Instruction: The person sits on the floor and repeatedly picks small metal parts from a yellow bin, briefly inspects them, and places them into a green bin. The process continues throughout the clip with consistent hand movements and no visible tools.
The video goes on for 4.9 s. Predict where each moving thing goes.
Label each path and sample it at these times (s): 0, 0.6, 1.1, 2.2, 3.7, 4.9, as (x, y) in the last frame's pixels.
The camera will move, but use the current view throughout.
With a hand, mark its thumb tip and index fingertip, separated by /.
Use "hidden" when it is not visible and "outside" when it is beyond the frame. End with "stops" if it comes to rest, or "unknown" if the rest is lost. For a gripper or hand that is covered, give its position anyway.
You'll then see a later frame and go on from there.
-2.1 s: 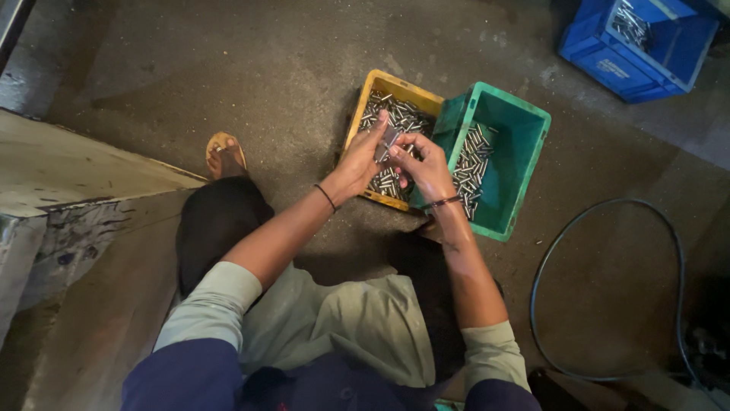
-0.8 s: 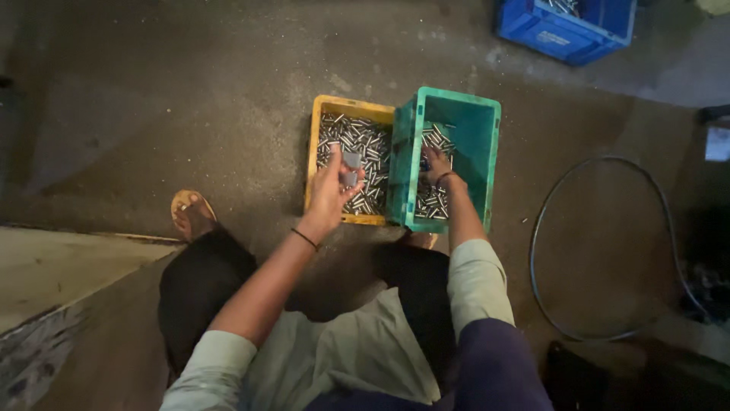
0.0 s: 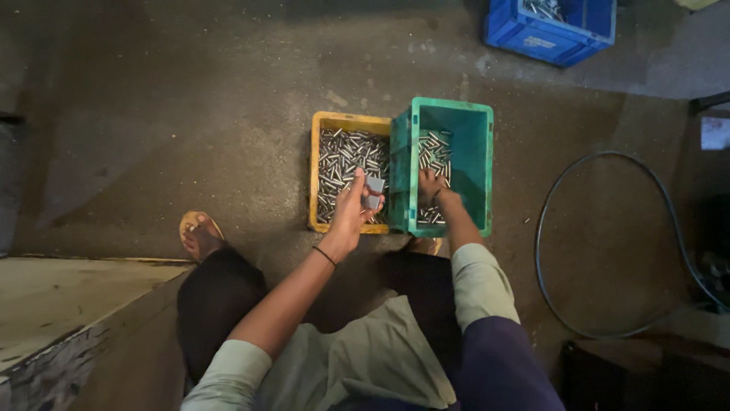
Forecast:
flat grey metal gauge: (374, 191) (380, 191) (382, 188) (362, 167) (350, 147) (362, 170)
handful of steel pins: hidden hidden (427, 173) (475, 149) (352, 188) (356, 199)
left hand: (357, 172)/(364, 194) (363, 173)/(369, 195) (365, 170)/(371, 192) (343, 148)/(351, 172) (335, 152)/(360, 155) (346, 160)/(368, 170)
right hand: (407, 204)/(406, 166) (401, 203)/(401, 169) (403, 180)/(404, 165) (476, 120)/(478, 125) (363, 187)/(348, 184) (381, 169)/(373, 164)

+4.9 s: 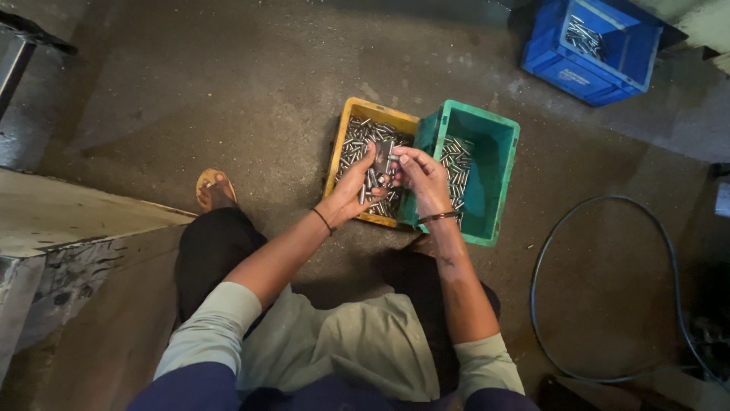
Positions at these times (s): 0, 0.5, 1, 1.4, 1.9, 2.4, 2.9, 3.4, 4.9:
flat grey metal gauge: (383, 156) (373, 153) (367, 157) (375, 154) (377, 155) (362, 155) (375, 155) (376, 154) (357, 142)
handful of steel pins: (372, 184) (366, 180) (360, 182) (367, 182) (369, 185) (359, 179) (367, 184) (367, 184) (358, 174)
steel pin: hidden hidden (363, 173) (384, 157) (389, 160) hidden hidden hidden hidden
steel pin: hidden hidden hidden hidden hidden (361, 181) (385, 161) (393, 160) hidden
left hand: (370, 144)/(389, 158) (361, 141)/(374, 156) (357, 144)/(374, 153) (362, 142)/(377, 153) (364, 143)/(377, 157) (348, 141)/(365, 153) (361, 142)/(377, 158) (361, 138)/(379, 155) (343, 131)/(369, 151)
right hand: (403, 157)/(396, 152) (410, 154)/(396, 162) (363, 178)/(375, 173) (392, 159)/(389, 153) (397, 162)/(392, 158) (361, 191)/(365, 176) (390, 164)/(388, 157) (388, 164)/(387, 155) (377, 166)/(384, 156)

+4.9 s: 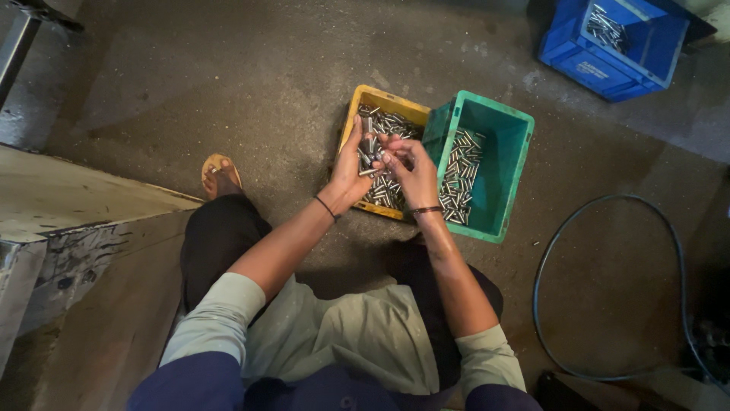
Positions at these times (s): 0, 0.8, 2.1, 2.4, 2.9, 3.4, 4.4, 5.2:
flat grey metal gauge: (367, 130) (377, 127) (379, 136) (383, 139) (391, 143) (391, 144) (384, 134) (387, 143)
handful of steel pins: (367, 163) (370, 167) (370, 171) stops
steel pin: (381, 153) (381, 157) (407, 144) (396, 147) (399, 151) (404, 157) hidden hidden
left hand: (353, 118)/(380, 139) (365, 124)/(381, 141) (367, 128)/(382, 142) (373, 127)/(390, 144) (383, 127)/(399, 150) (382, 127)/(396, 150) (372, 122)/(387, 139) (376, 126)/(388, 147)
right hand: (387, 155)/(394, 145) (388, 164)/(381, 148) (413, 145)/(406, 128) (403, 153)/(401, 143) (408, 154)/(402, 146) (415, 154)/(404, 153) (415, 159)/(415, 151) (404, 161)/(405, 153)

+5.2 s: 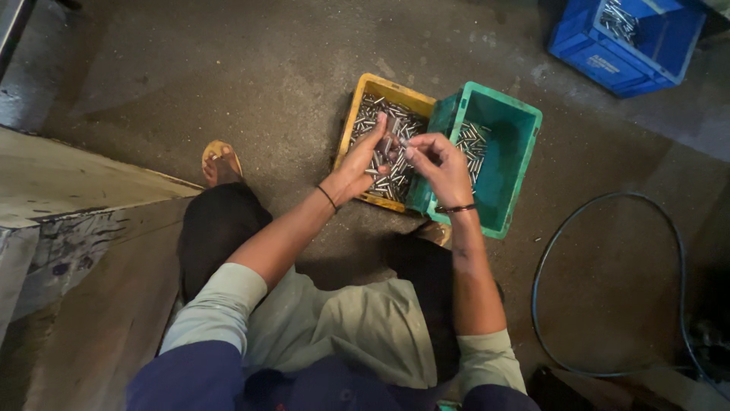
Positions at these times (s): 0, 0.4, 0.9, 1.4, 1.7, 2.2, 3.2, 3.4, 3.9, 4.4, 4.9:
left hand: (380, 115)/(392, 138) (385, 117)/(395, 139) (390, 122)/(403, 143) (371, 111)/(389, 130) (375, 120)/(393, 133) (376, 115)/(404, 129) (385, 122)/(407, 138) (388, 118)/(410, 136) (380, 117)/(402, 129) (379, 121)/(392, 137) (385, 119)/(405, 141)
right hand: (407, 153)/(409, 145) (410, 151)/(410, 143) (406, 152)/(407, 146) (418, 143)/(422, 132) (391, 166)/(396, 139) (414, 146)/(416, 137) (412, 143)/(408, 138) (420, 140)/(410, 134) (389, 159)/(398, 143) (382, 165)/(395, 148) (416, 142)/(423, 139)

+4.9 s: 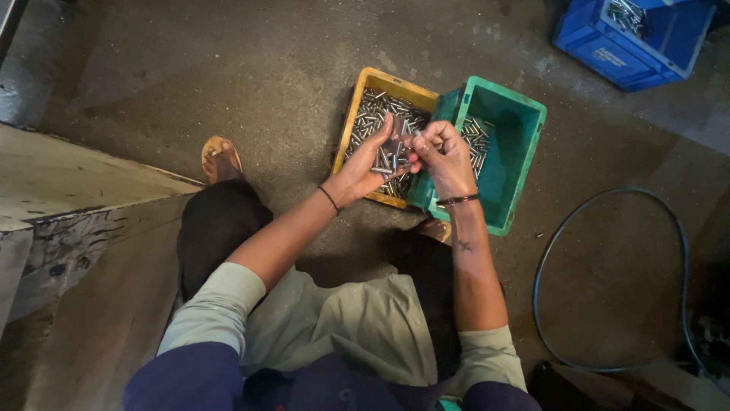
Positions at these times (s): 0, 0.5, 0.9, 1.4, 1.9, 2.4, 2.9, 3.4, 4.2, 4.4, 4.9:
flat grey metal gauge: (398, 132) (398, 133) (400, 131) (393, 120) (389, 121) (397, 129) (392, 124) (398, 129) (398, 133) (395, 133) (393, 129)
steel pin: (408, 137) (405, 140) (409, 140) (426, 137) hidden hidden hidden hidden hidden hidden hidden
steel pin: hidden hidden hidden hidden hidden (408, 135) (421, 147) hidden hidden hidden hidden
left hand: (386, 114)/(407, 137) (385, 117)/(403, 132) (387, 114)/(403, 134) (377, 106)/(408, 117) (372, 107)/(406, 115) (382, 114)/(410, 125) (375, 108)/(404, 120) (383, 117)/(411, 129) (384, 117)/(401, 138) (383, 116)/(398, 137) (381, 111)/(407, 130)
right hand: (418, 138)/(424, 134) (413, 142)/(408, 135) (425, 135)/(412, 135) (440, 133)/(428, 133) (392, 162)/(396, 136) (418, 143)/(417, 132) (433, 132)/(421, 133) (396, 166)/(398, 137) (418, 143)/(414, 133) (413, 148)/(410, 136) (421, 144)/(415, 132)

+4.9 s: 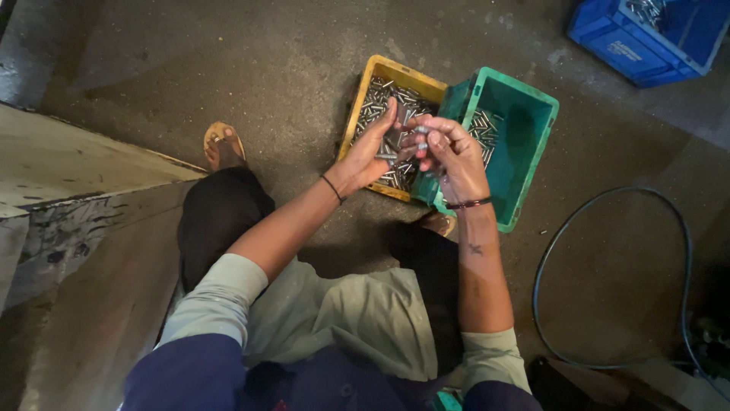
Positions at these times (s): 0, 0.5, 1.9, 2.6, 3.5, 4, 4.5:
flat grey metal gauge: (401, 120) (408, 133) (392, 115) (402, 128) stops
right hand: (430, 137)/(425, 123) (415, 140)/(426, 128) (396, 149)/(404, 128) (418, 134)/(418, 125) (415, 135)/(417, 127) (399, 146)/(407, 130) (413, 139)/(410, 126)

